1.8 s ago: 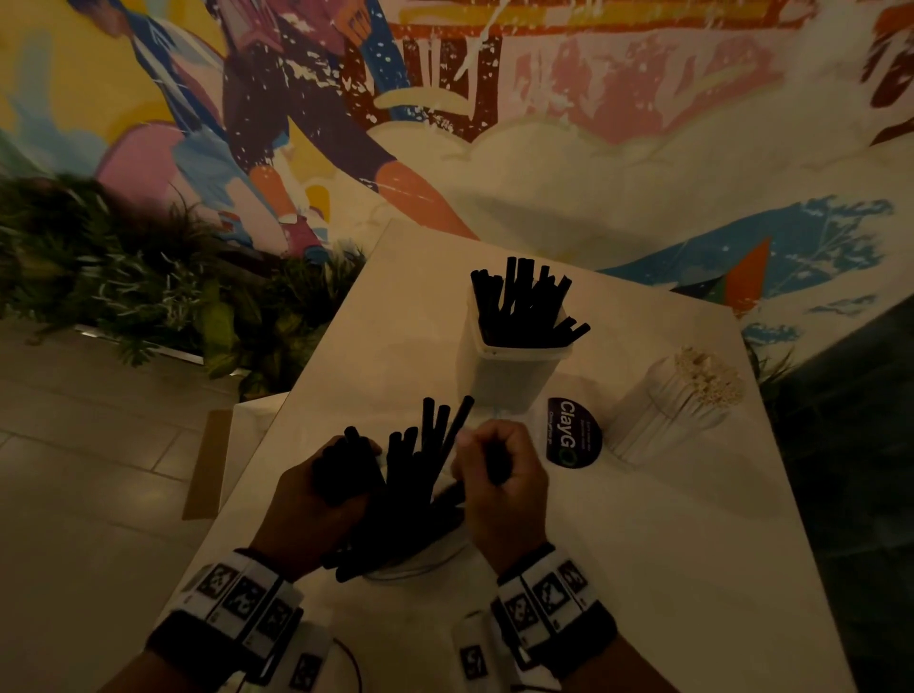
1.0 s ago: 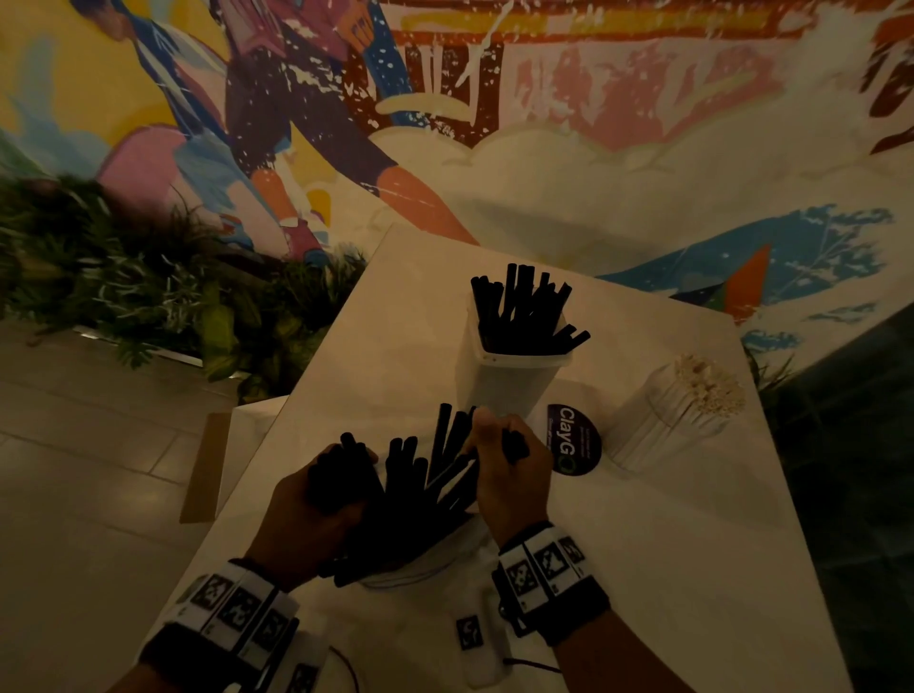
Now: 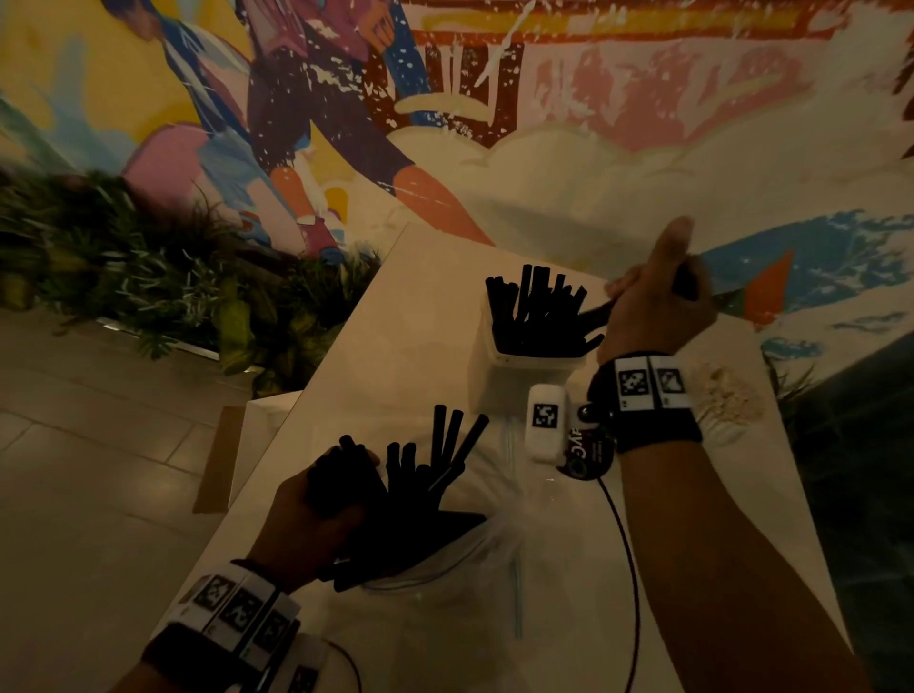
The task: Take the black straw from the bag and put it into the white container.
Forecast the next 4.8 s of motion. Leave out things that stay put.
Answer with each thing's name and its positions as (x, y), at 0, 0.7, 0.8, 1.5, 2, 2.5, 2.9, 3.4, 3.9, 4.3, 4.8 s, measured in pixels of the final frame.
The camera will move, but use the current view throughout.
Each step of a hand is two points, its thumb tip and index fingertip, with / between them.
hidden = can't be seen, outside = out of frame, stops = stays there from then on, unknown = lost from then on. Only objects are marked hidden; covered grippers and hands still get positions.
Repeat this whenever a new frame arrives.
small bunch of black straws: (636, 300) (553, 313) hidden hidden hidden hidden hidden hidden hidden hidden hidden
small bunch of black straws: hidden hidden hidden hidden (440, 469) (467, 463) (503, 465) (479, 467) (524, 449) (723, 311) (593, 303)
left hand: (375, 503)/(381, 462) (373, 505)/(379, 462) (375, 505)/(379, 463) (382, 509)/(393, 464) (379, 522)/(391, 462) (402, 508)/(406, 459) (393, 520)/(401, 457) (399, 514)/(393, 451) (392, 505)/(395, 459) (397, 490)/(389, 472) (381, 497)/(382, 472)
right hand: (676, 224)/(641, 274) (540, 308)/(563, 281) (543, 299)/(566, 278) (432, 487)/(449, 377) (418, 481)/(407, 433) (413, 471)/(459, 461) (467, 427)/(513, 460) (439, 453)/(466, 465) (506, 402)/(530, 428) (841, 215)/(753, 290) (607, 245)/(588, 292)

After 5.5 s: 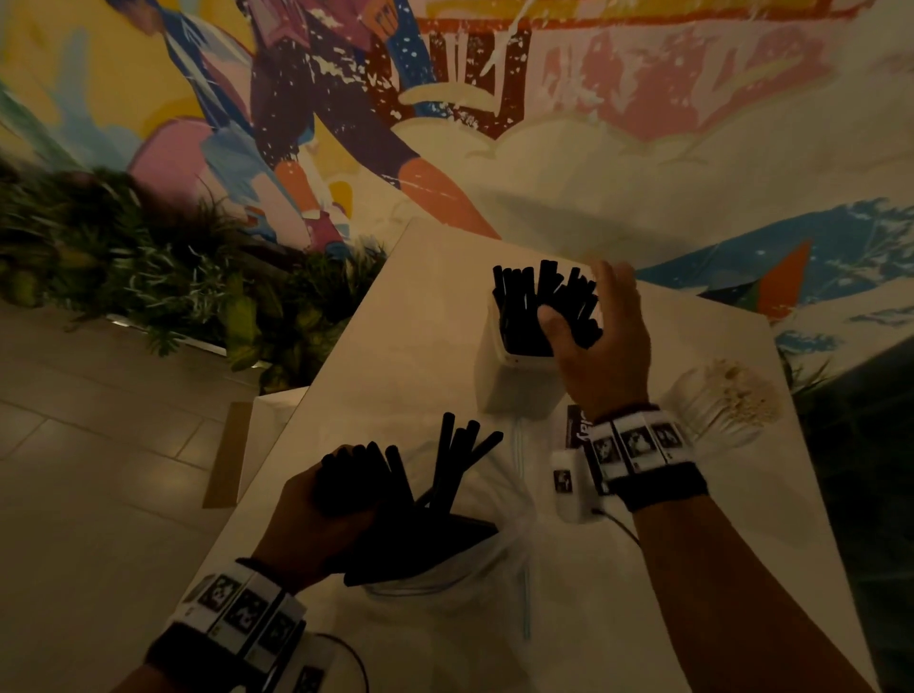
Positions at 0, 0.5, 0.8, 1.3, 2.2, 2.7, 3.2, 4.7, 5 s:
large bundle of black straws: (388, 517) (393, 517) (382, 518) (376, 517) (382, 520) (382, 518) (376, 515) (402, 512) (409, 501)
small bunch of black straws: hidden (470, 457) (461, 446) (480, 466) (506, 492) (725, 380) (605, 306) hidden hidden
left hand: (374, 506)/(368, 494) (398, 503)/(390, 489) (382, 520)/(388, 492) (393, 516)/(391, 492) (389, 516)/(369, 501) (379, 514)/(373, 503) (382, 510)/(370, 494) (429, 507)/(415, 453) (364, 488)/(402, 434)
right hand: (547, 308)/(589, 266) (463, 486)/(489, 451) (418, 460)/(462, 401) (454, 454)/(469, 456) (460, 469)/(496, 495) (670, 294)/(665, 347) (603, 254)/(587, 300) (388, 595)/(430, 436) (403, 529)/(418, 461)

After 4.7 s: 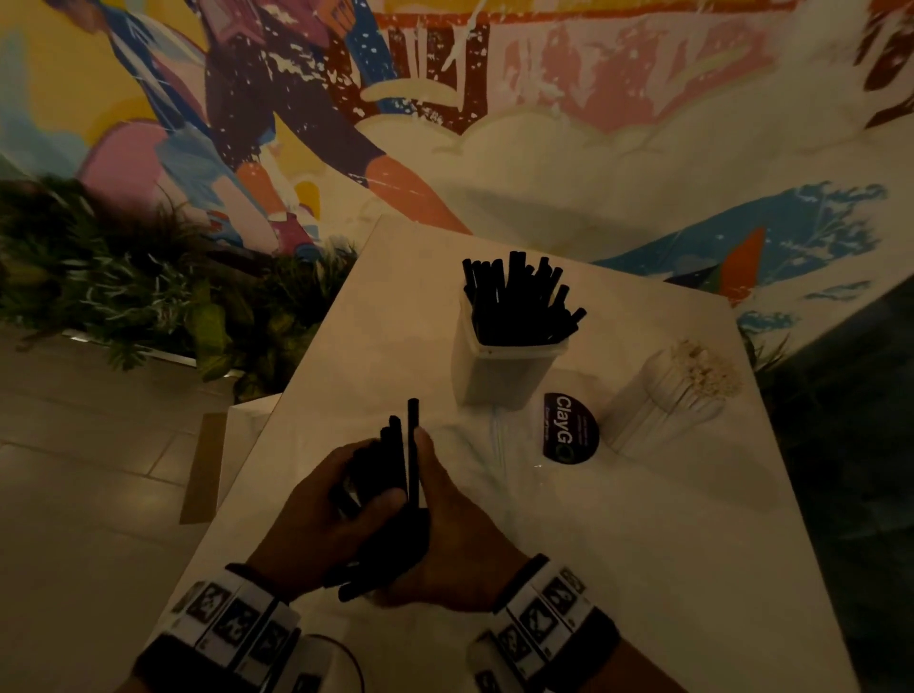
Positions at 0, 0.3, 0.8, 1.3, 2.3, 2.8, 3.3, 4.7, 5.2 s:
large bundle of black straws: (383, 507) (389, 495) (386, 485) (378, 489) (386, 486) stops
small bunch of black straws: hidden hidden (437, 496) (462, 493) (490, 484) (651, 389) (634, 264) hidden hidden
left hand: (408, 500)/(393, 448) (340, 485)/(378, 430) (417, 547)/(400, 444) (405, 519)/(387, 464) (413, 513)/(387, 473) (404, 519)/(388, 466) (413, 523)/(394, 474) (402, 520)/(385, 469) (402, 523)/(387, 457)
right hand: (373, 591)/(407, 430) (385, 525)/(396, 456) (405, 494)/(400, 449) (432, 489)/(427, 445) (458, 462)/(467, 489) (710, 281)/(674, 361) (564, 185)/(536, 241) (521, 263)/(524, 261) (440, 487)/(437, 387)

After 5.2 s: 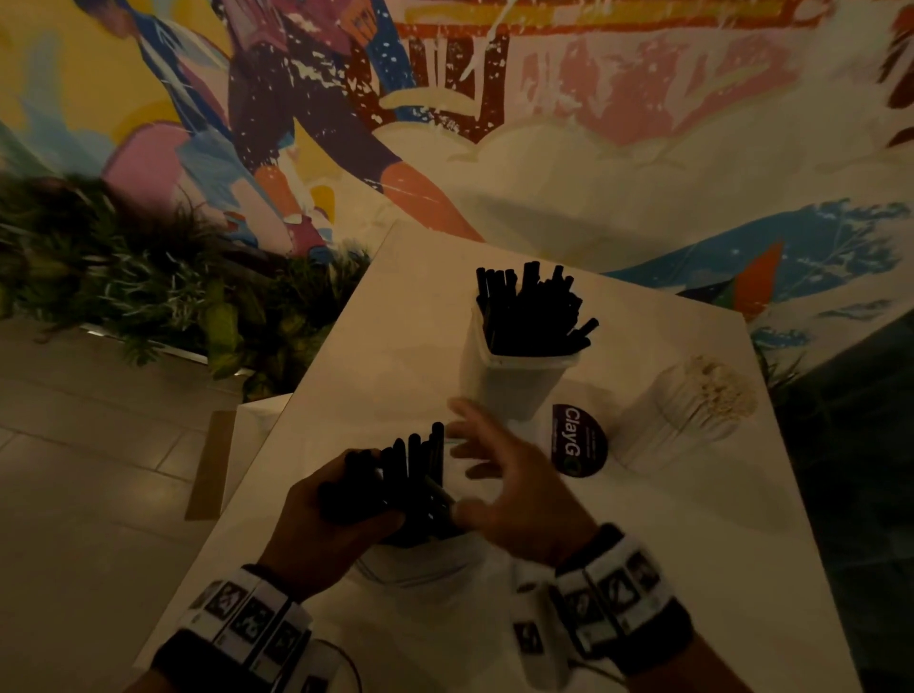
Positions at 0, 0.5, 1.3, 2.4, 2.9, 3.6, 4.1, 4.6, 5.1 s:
small bunch of black straws: hidden (451, 495) (508, 493) (694, 315) (629, 299) (583, 305) hidden hidden hidden
left hand: (407, 532)/(395, 464) (428, 537)/(410, 462) (411, 522)/(401, 472) (404, 522)/(395, 471) (399, 523)/(392, 466) (398, 524)/(392, 468) (398, 524)/(392, 467) (396, 519)/(386, 462) (398, 515)/(397, 478)
right hand: (447, 496)/(447, 396) (419, 500)/(420, 472) (487, 473)/(497, 484) (719, 232)/(652, 279) (644, 222)/(605, 276) (570, 259)/(557, 304) (518, 286)/(542, 263) (498, 342)/(500, 327) (393, 508)/(399, 461)

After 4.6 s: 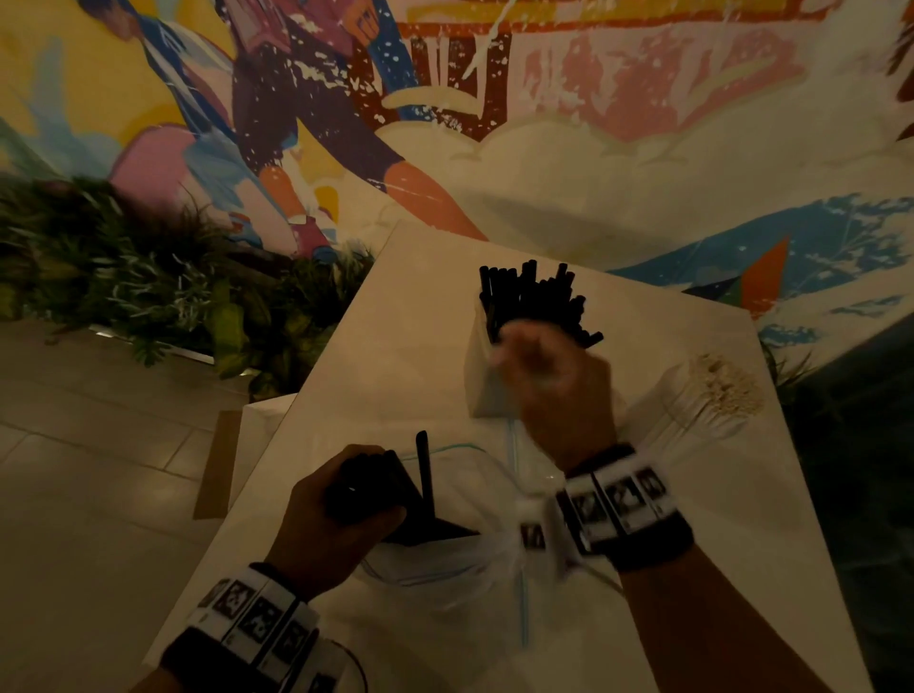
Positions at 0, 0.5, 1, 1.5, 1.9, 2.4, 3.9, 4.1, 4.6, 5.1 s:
large bundle of black straws: (381, 496) (384, 494) (378, 504) (377, 503) (377, 504) (376, 503) (373, 499) (379, 498) (398, 526) (400, 512)
small bunch of black straws: hidden (422, 484) (496, 482) (512, 493) (523, 499) (737, 354) hidden hidden hidden hidden
left hand: (400, 519)/(390, 462) (403, 515)/(401, 478) (404, 514)/(395, 491) (404, 513)/(395, 490) (402, 513)/(394, 492) (398, 516)/(392, 491) (397, 512)/(389, 482) (419, 528)/(401, 466) (422, 582)/(413, 453) (420, 539)/(411, 459)
right hand: (501, 341)/(504, 326) (397, 508)/(403, 461) (491, 489)/(481, 476) (495, 493)/(497, 490) (488, 494)/(506, 511) (662, 323)/(734, 351) (498, 355)/(516, 314) (410, 523)/(412, 461) (379, 546)/(394, 477) (412, 529)/(403, 491)

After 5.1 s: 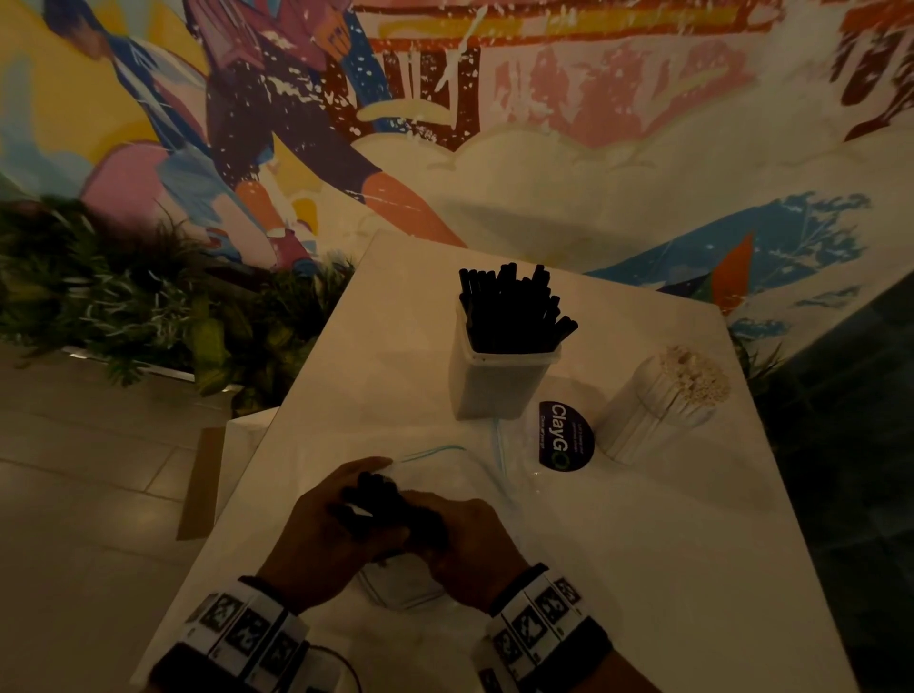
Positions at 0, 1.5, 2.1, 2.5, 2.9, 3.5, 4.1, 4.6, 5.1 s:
small bunch of black straws: (426, 529) (632, 334) (551, 298) hidden hidden hidden hidden hidden hidden
small bunch of black straws: hidden hidden hidden hidden hidden hidden (412, 496) (485, 480) (513, 453)
left hand: (406, 534)/(395, 458) (398, 518)/(397, 476) (393, 519)/(389, 485) (395, 516)/(392, 487) (396, 514)/(392, 483) (410, 546)/(400, 468) (399, 520)/(411, 505) (385, 528)/(398, 499) (382, 528)/(392, 500)
right hand: (398, 528)/(389, 492) (623, 255)/(594, 327) (524, 281)/(561, 278) (493, 277)/(510, 251) (478, 291)/(499, 266) (383, 520)/(375, 447) (383, 504)/(376, 465) (467, 460)/(469, 465) (487, 443)/(495, 443)

